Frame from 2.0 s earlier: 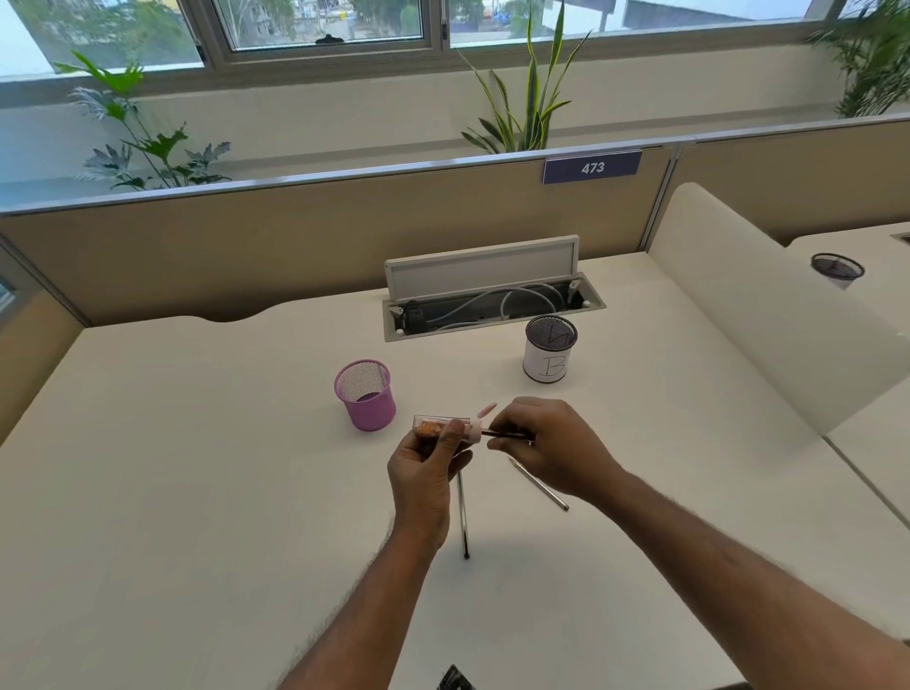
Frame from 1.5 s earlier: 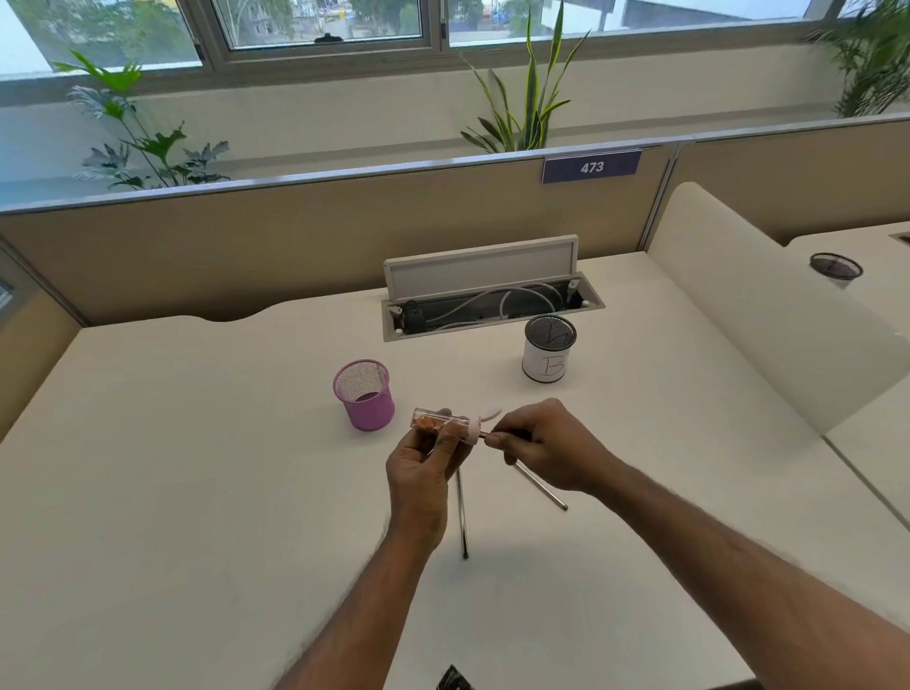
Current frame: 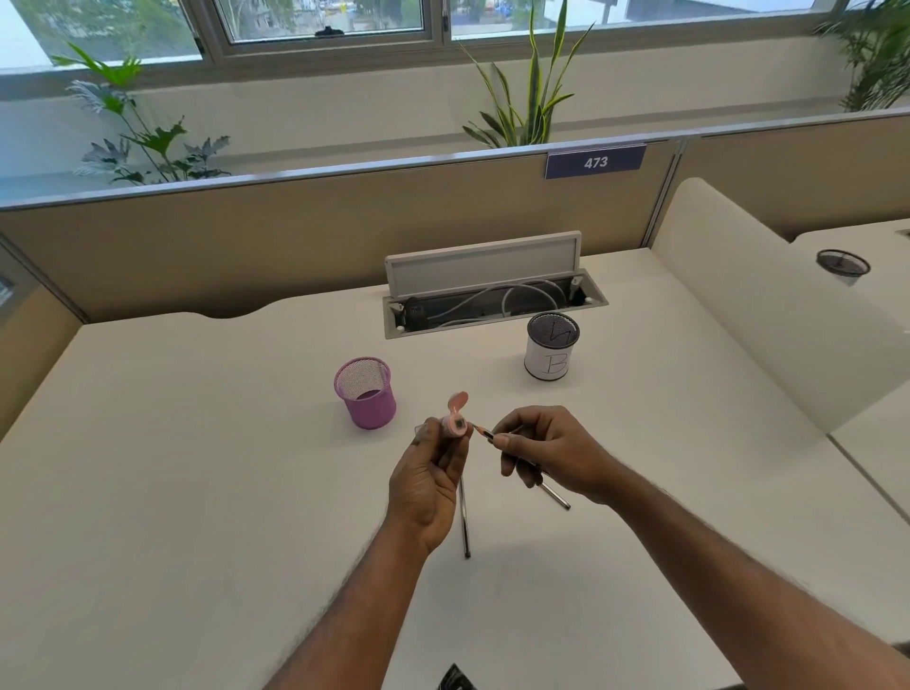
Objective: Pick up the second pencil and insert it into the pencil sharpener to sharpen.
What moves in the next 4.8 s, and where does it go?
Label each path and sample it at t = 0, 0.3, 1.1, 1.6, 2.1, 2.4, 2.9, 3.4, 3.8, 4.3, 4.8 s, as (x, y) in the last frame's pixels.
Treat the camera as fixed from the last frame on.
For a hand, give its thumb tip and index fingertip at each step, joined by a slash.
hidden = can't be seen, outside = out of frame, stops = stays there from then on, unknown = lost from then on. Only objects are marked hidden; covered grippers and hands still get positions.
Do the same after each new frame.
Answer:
dark striped pencil: (498, 442) (504, 421) (504, 410) (508, 402) (509, 413) (520, 419) (515, 420) (507, 426) (505, 424) (497, 433) (507, 427)
left hand: (434, 423)/(451, 418) (441, 421)/(456, 418) (454, 418)/(459, 413) (448, 415)/(462, 406) (438, 414)/(450, 403) (440, 415)/(451, 407) (436, 418)/(447, 410) (440, 418)/(451, 412) (444, 414)/(454, 413) (451, 422)/(459, 413) (448, 414)/(459, 414)
right hand: (494, 436)/(491, 443) (496, 428)/(488, 425) (466, 408)/(466, 407) (482, 406)/(476, 406) (504, 413)/(490, 411) (504, 417)/(492, 410) (502, 419)/(494, 409) (501, 428)/(493, 419) (497, 425)/(492, 418) (499, 434)/(491, 440) (496, 431)/(497, 427)

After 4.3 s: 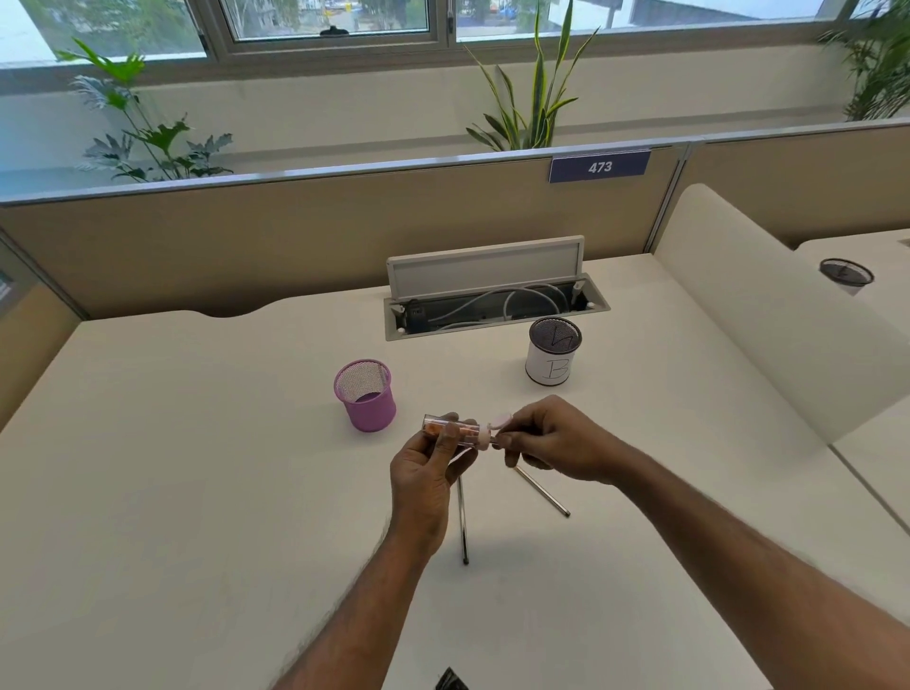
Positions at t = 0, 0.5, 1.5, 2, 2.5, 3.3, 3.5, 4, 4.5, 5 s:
right hand: (500, 441)/(492, 446) (498, 438)/(499, 434) (502, 441)/(506, 436) (505, 455)/(515, 457) (501, 446)/(502, 440) (498, 442)/(500, 442) (500, 445)/(507, 461) (500, 450)/(512, 438) (498, 434)/(502, 449) (501, 446)/(506, 453)

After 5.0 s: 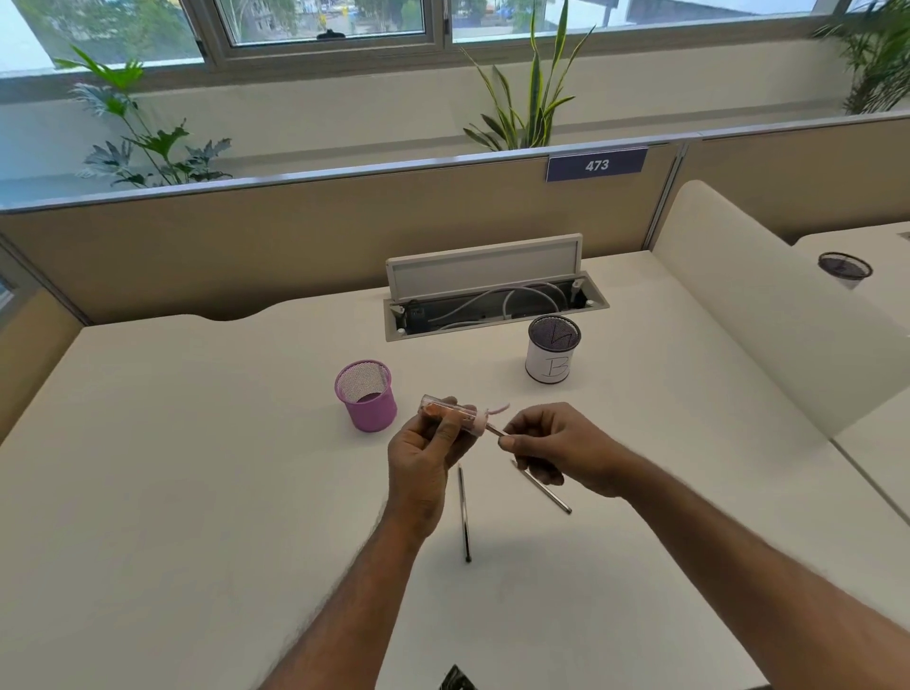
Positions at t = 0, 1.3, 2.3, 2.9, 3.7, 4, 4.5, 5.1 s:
clear pencil sharpener with pink cap: (455, 414) (443, 437) (448, 433) (445, 428) (443, 428) (440, 423) (443, 417) (446, 416)
left hand: (452, 415)/(462, 405) (439, 432)/(449, 429) (448, 437)/(448, 422) (446, 431)/(445, 417) (444, 422)/(446, 421) (444, 423)/(449, 418) (445, 416)/(448, 411) (449, 419)/(457, 407)
right hand: (501, 443)/(506, 451) (499, 454)/(496, 465) (495, 436)/(493, 434) (488, 433)/(492, 436) (496, 435)/(495, 428) (490, 434)/(494, 441) (496, 444)/(504, 437) (497, 436)/(502, 449)

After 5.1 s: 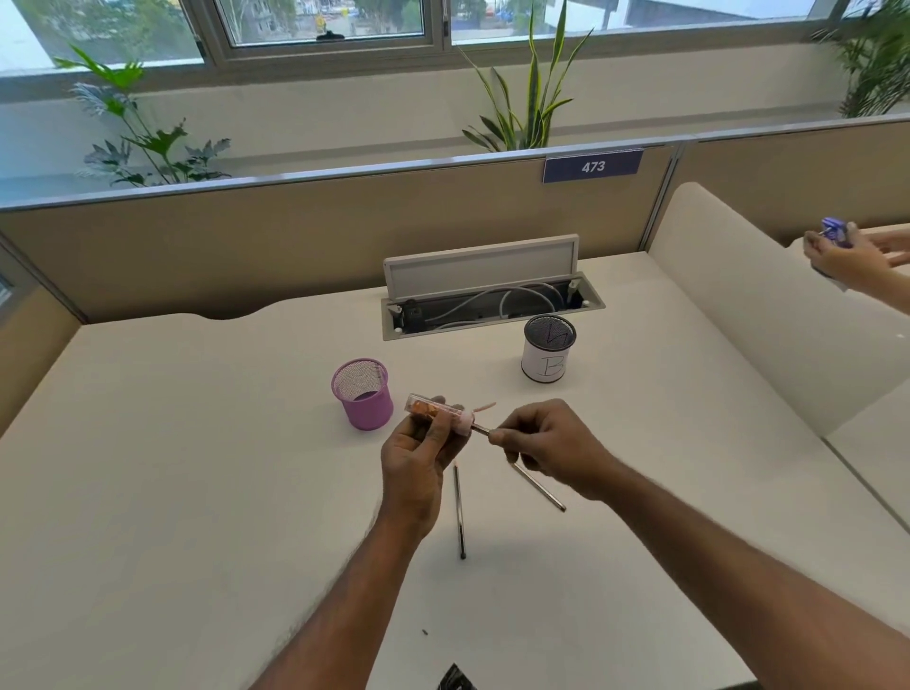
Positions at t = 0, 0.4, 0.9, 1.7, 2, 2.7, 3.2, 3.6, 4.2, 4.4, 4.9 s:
clear pencil sharpener with pink cap: (441, 413) (437, 416) (440, 418) (438, 416) (439, 418) (437, 428) (440, 423) (451, 428) (442, 421) (447, 418) (451, 422)
dark striped pencil: (489, 432) (491, 428) (490, 432) (491, 423) (492, 432) (495, 436) (494, 436) (495, 444) (494, 435) (490, 436) (510, 452)
left hand: (443, 415)/(451, 404) (443, 414)/(449, 412) (447, 419)/(453, 415) (445, 410)/(448, 411) (447, 420)/(457, 419) (447, 422)/(452, 424) (450, 421)/(455, 421) (457, 432)/(459, 419) (451, 425)/(458, 421) (454, 422)/(459, 413) (454, 427)/(459, 412)
right hand: (491, 433)/(496, 445) (490, 432)/(497, 430) (490, 433)/(493, 441) (495, 426)/(500, 423) (490, 433)/(498, 441) (493, 436)/(500, 435) (490, 438)/(508, 448) (497, 446)/(507, 452) (490, 434)/(498, 441) (487, 437)/(493, 451) (496, 441)/(493, 464)

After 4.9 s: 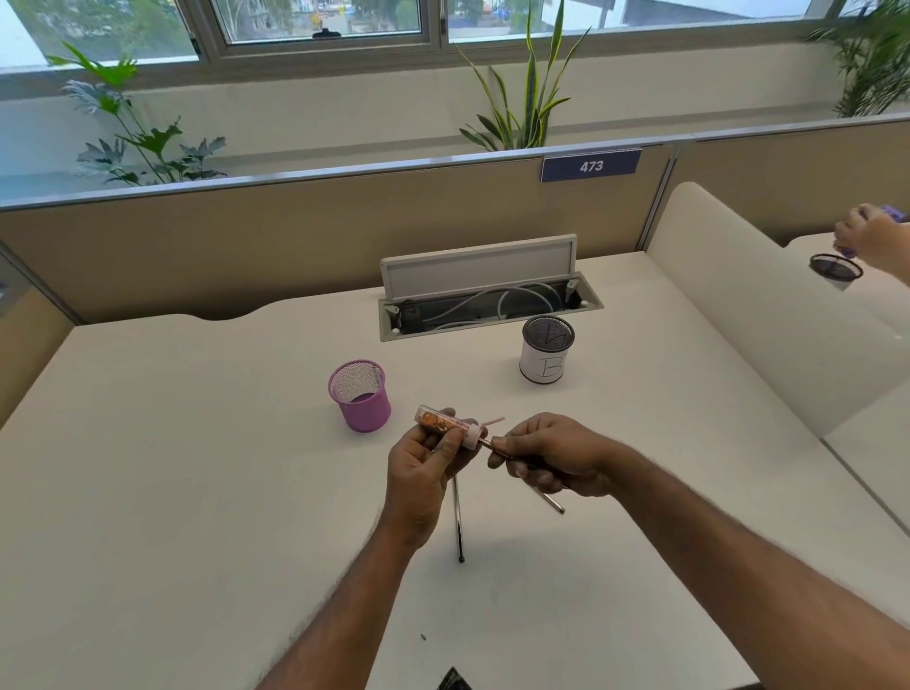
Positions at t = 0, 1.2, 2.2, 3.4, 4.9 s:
clear pencil sharpener with pink cap: (449, 425) (448, 420) (415, 406) (434, 427) (437, 430)
dark striped pencil: (509, 455) (489, 438) (527, 468) (515, 486) (491, 436)
left hand: (452, 431)/(457, 415) (454, 426)/(457, 413) (418, 411)/(426, 393) (434, 428)/(448, 419) (447, 435)/(450, 422)
right hand: (494, 444)/(492, 468) (488, 437)/(497, 458) (508, 447)/(504, 468) (494, 466)/(484, 474) (486, 436)/(494, 437)

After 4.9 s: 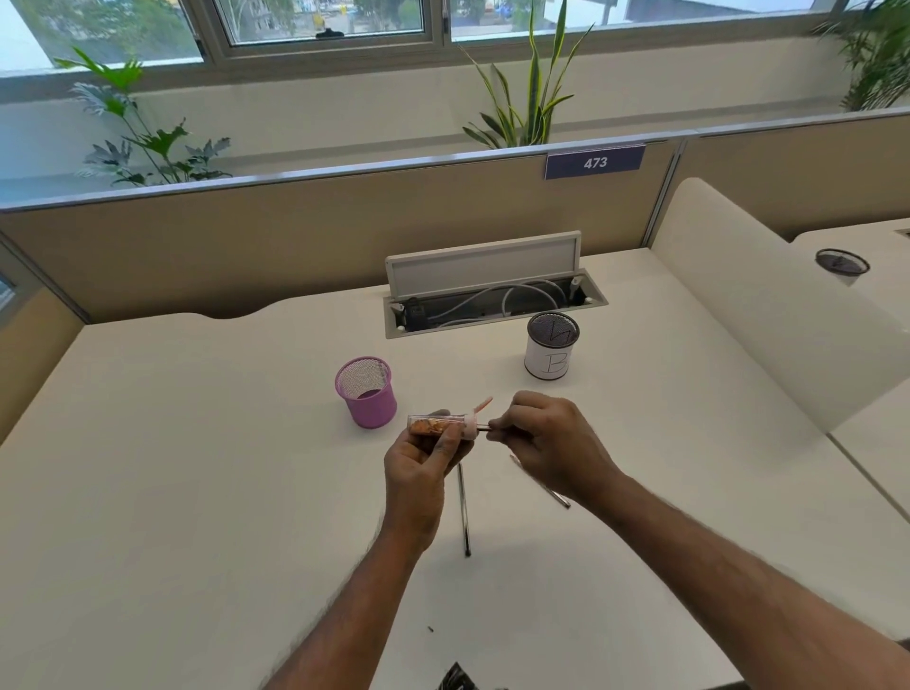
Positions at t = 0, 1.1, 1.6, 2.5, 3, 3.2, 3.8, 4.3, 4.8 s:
right hand: (492, 430)/(501, 430) (494, 423)/(501, 425) (491, 438)/(502, 447) (492, 442)/(497, 464) (489, 443)/(499, 444) (495, 431)/(502, 432) (491, 427)/(509, 449) (485, 428)/(508, 452) (491, 433)/(495, 458)

